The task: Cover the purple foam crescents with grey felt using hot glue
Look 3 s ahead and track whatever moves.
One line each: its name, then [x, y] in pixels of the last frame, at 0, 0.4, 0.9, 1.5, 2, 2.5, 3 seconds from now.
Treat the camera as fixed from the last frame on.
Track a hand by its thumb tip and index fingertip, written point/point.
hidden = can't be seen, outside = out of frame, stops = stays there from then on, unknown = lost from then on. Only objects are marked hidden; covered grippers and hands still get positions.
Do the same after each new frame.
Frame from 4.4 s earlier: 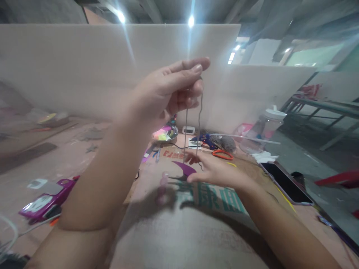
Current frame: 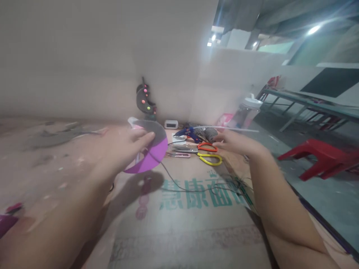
purple foam crescent partly covered in grey: [156, 149] [161, 152] [161, 149] [171, 166] stops
blue hot glue gun: [188, 132] [188, 134] [192, 130] [209, 159] [202, 166] [202, 164] [197, 170]
left hand: [153, 135]/[146, 148] [160, 138]/[153, 148] [157, 138]/[154, 143] [168, 154]/[164, 161] [169, 158]/[166, 166] [168, 157]/[166, 165] [168, 158]/[168, 163]
right hand: [213, 145]/[215, 146] [192, 141]/[194, 131] [194, 136]/[195, 130] [202, 162]/[196, 161] [197, 168]/[195, 167] [197, 165]/[195, 167] [194, 172]/[196, 174]

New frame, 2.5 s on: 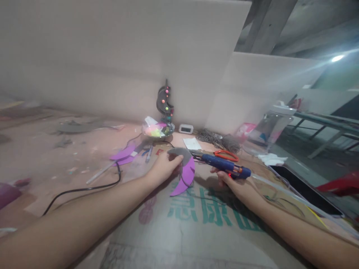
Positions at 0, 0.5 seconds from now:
blue hot glue gun: [225, 166] [217, 174]
right hand: [216, 170]/[212, 174] [212, 178]/[214, 182]

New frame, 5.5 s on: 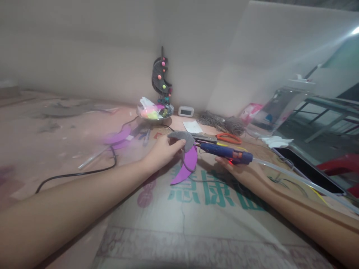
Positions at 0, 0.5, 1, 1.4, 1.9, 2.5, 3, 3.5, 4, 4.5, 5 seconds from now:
blue hot glue gun: hidden hidden [226, 152] [226, 150] [237, 133] [207, 113] [205, 117] [204, 118] [201, 120] stops
grey yarn strand: [214, 182] [214, 182] [214, 182] [214, 182] [214, 182] [214, 182] [214, 182] [214, 182] [214, 182] [214, 182] [198, 178]

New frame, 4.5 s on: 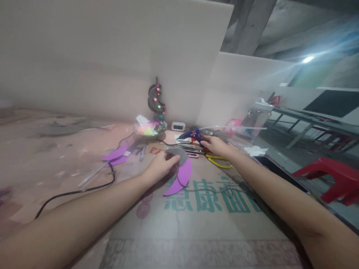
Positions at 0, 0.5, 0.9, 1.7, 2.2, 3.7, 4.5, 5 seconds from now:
purple foam crescent partly covered in grey: [184, 170] [183, 168] [181, 166] [183, 167] [184, 172] [186, 177] [187, 172] [186, 171]
grey yarn strand: [206, 191] [190, 188] [199, 174] [193, 175] [195, 168] [197, 169] [200, 163] [197, 169]
left hand: [179, 157]/[178, 164] [179, 155]/[177, 163] [177, 153]/[175, 160] [180, 155]/[177, 163] [181, 160]/[177, 168] [185, 167]/[181, 174] [183, 161]/[178, 171] [183, 158]/[178, 168]
right hand: [201, 142]/[200, 139] [188, 193]/[193, 181] [200, 173]/[200, 175] [191, 176]/[186, 161] [196, 170]/[196, 172] [197, 167]/[197, 168] [205, 165]/[202, 171] [198, 169]/[200, 178]

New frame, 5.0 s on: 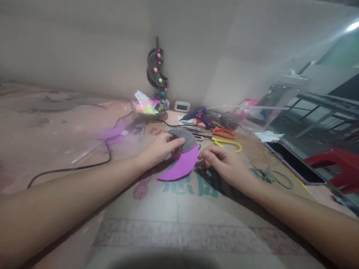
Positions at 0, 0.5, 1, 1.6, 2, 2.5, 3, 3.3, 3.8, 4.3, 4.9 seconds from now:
grey yarn strand: [201, 153] [203, 151] [201, 152] [203, 151] [209, 148] [202, 155] [201, 154] [201, 154] [207, 153] [203, 153] [202, 155]
left hand: [187, 140]/[180, 151] [195, 152]/[185, 156] [193, 153]/[184, 157] [192, 147]/[182, 156] [191, 149]/[184, 157] [191, 148]/[185, 156] [191, 149]/[182, 157] [192, 149]/[182, 158] [191, 146]/[181, 155] [192, 148]/[185, 156] [192, 148]/[185, 156]
right hand: [204, 152]/[204, 163] [200, 153]/[203, 162] [198, 155]/[202, 165] [202, 150]/[203, 158] [211, 143]/[216, 148] [201, 157]/[196, 141] [200, 155]/[201, 159] [200, 155]/[200, 159] [212, 145]/[210, 150] [204, 154]/[200, 139] [201, 156]/[198, 149]

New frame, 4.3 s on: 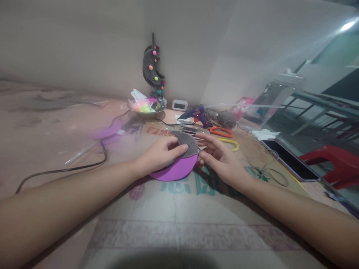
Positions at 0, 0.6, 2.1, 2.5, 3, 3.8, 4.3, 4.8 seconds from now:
left hand: [189, 147]/[182, 155] [189, 147]/[183, 155] [190, 157]/[185, 161] [190, 158]/[185, 162] [192, 160]/[192, 160] [193, 157]/[183, 162] stops
right hand: [201, 152]/[197, 137] [198, 155]/[195, 147] [202, 153]/[202, 156] [201, 152]/[203, 156] [201, 152]/[199, 155] [199, 153]/[201, 158] [201, 155]/[203, 159] [203, 151]/[203, 162]

